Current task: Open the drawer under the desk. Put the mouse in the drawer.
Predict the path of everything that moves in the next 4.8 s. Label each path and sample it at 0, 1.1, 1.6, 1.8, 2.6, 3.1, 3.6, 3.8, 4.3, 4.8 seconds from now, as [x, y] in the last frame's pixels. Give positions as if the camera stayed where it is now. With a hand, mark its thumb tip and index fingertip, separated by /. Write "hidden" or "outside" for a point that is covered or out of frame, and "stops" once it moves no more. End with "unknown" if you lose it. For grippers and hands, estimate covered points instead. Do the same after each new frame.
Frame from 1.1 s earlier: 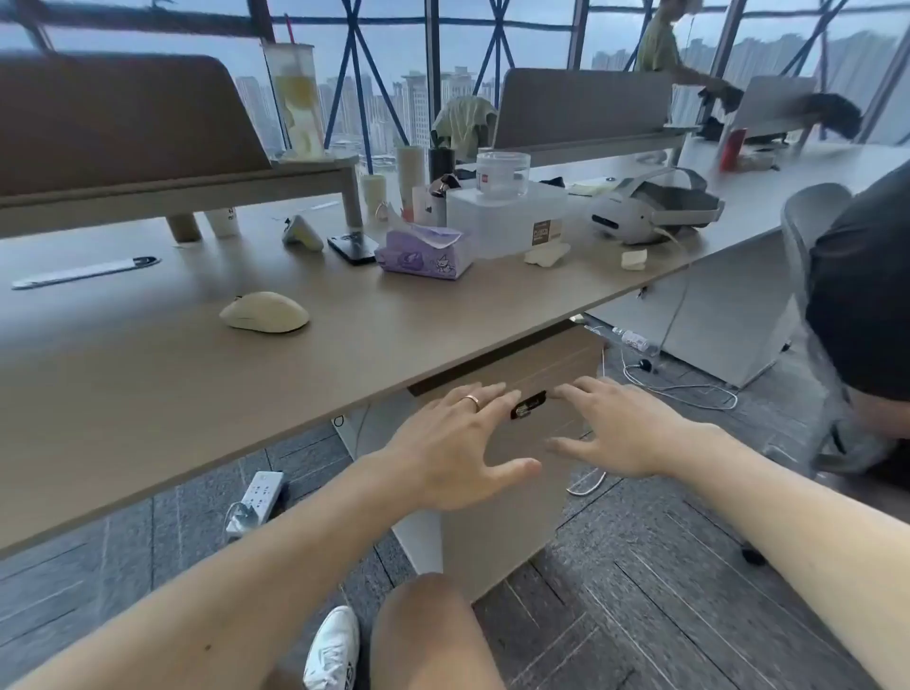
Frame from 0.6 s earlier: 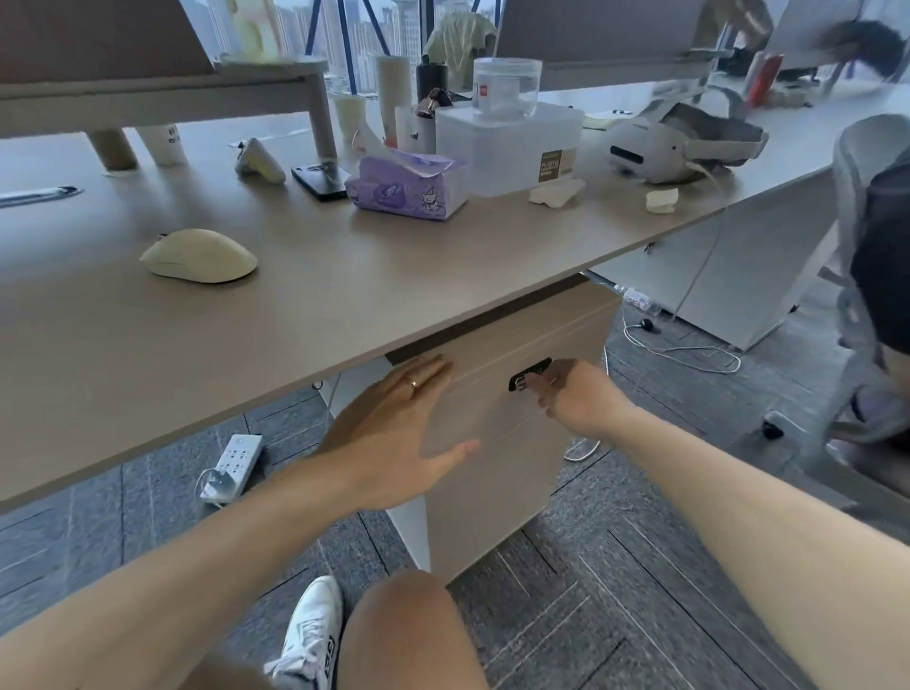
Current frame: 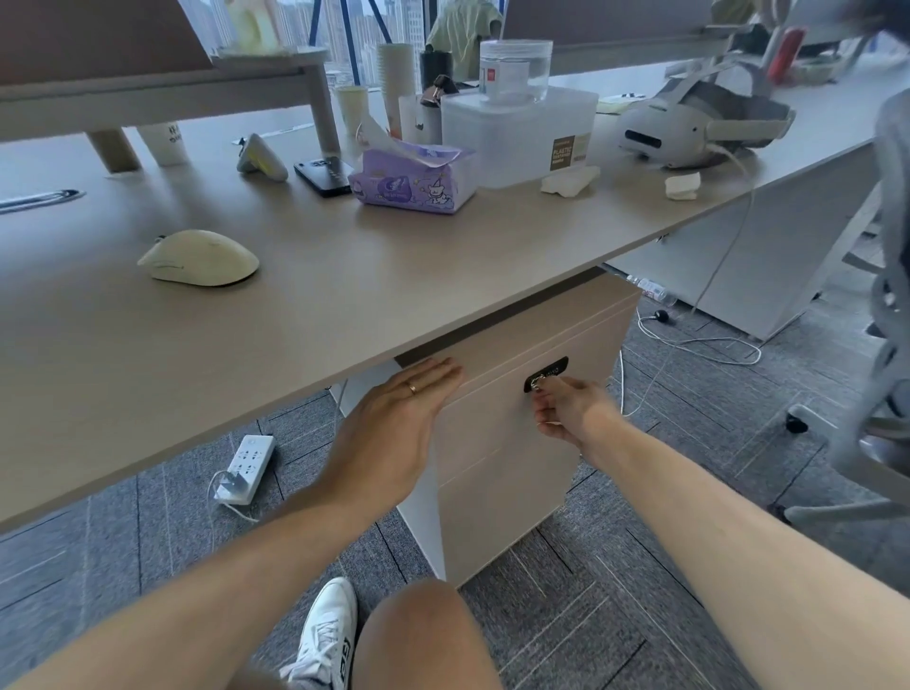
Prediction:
light wooden drawer with black lock: [529, 390] [604, 463] [604, 459] [602, 456] [592, 460] stops
cream computer mouse: [199, 258] [199, 258] [199, 258] [199, 258] [199, 258] [157, 253] [197, 278] [196, 302] [378, 268] [631, 357]
left hand: [426, 405]/[459, 366] [426, 402]/[461, 365] [424, 402]/[462, 366] [442, 410]/[463, 357] [100, 332]/[70, 269] [54, 353]/[80, 297] [66, 354]/[86, 299] [68, 352]/[87, 300] [321, 366]/[294, 289] [535, 455]/[505, 347]
right hand: [539, 382]/[536, 394] [715, 532]/[699, 546] [716, 535]/[698, 550] [710, 538]/[717, 544] [327, 296]/[361, 246] [128, 277]/[134, 214] [196, 295]/[173, 248] [213, 322]/[180, 287] [402, 298]/[369, 257] [618, 376]/[590, 325]

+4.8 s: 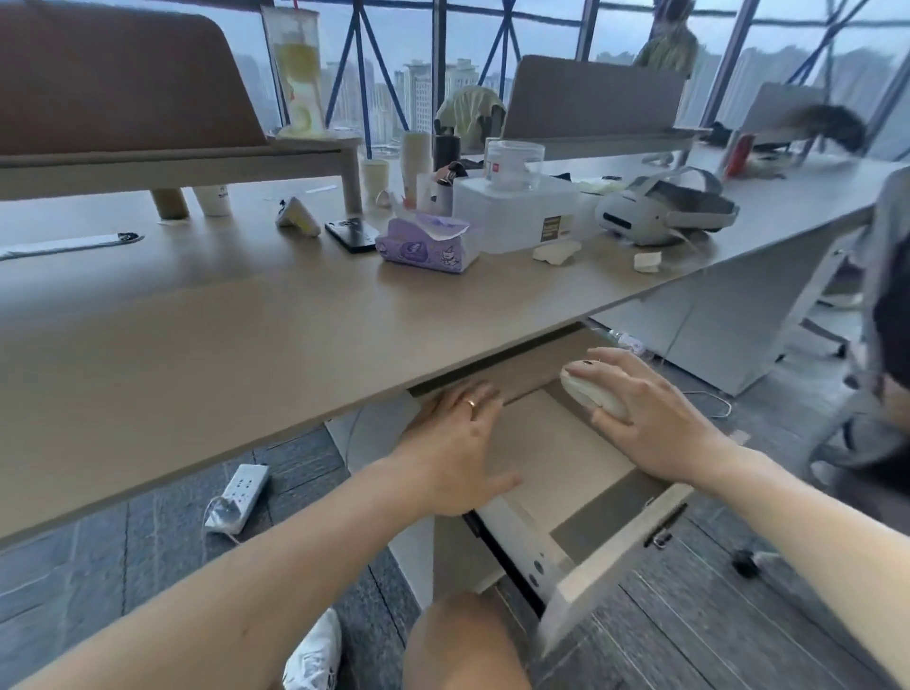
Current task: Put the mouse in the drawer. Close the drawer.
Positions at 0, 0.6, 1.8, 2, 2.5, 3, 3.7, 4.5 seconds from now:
light wooden drawer with black lock: [586, 498] [586, 498] [586, 498] [586, 498] [592, 492] [573, 469] [528, 438] [525, 437]
cream computer mouse: [596, 391] [558, 435] [556, 450] [556, 448] [593, 486] [593, 486] hidden hidden
left hand: [524, 470]/[503, 384] [541, 518]/[511, 401] [541, 517]/[514, 410] [541, 520]/[514, 412] [546, 488]/[469, 391] [542, 505]/[471, 393] [446, 443]/[464, 407] [437, 446]/[466, 407]
right hand: [590, 410]/[570, 370] [567, 460]/[543, 441] [564, 482]/[548, 436] [550, 471]/[550, 418] [621, 507]/[683, 466] [604, 473]/[610, 450] [521, 411]/[527, 386] [517, 418]/[522, 386]

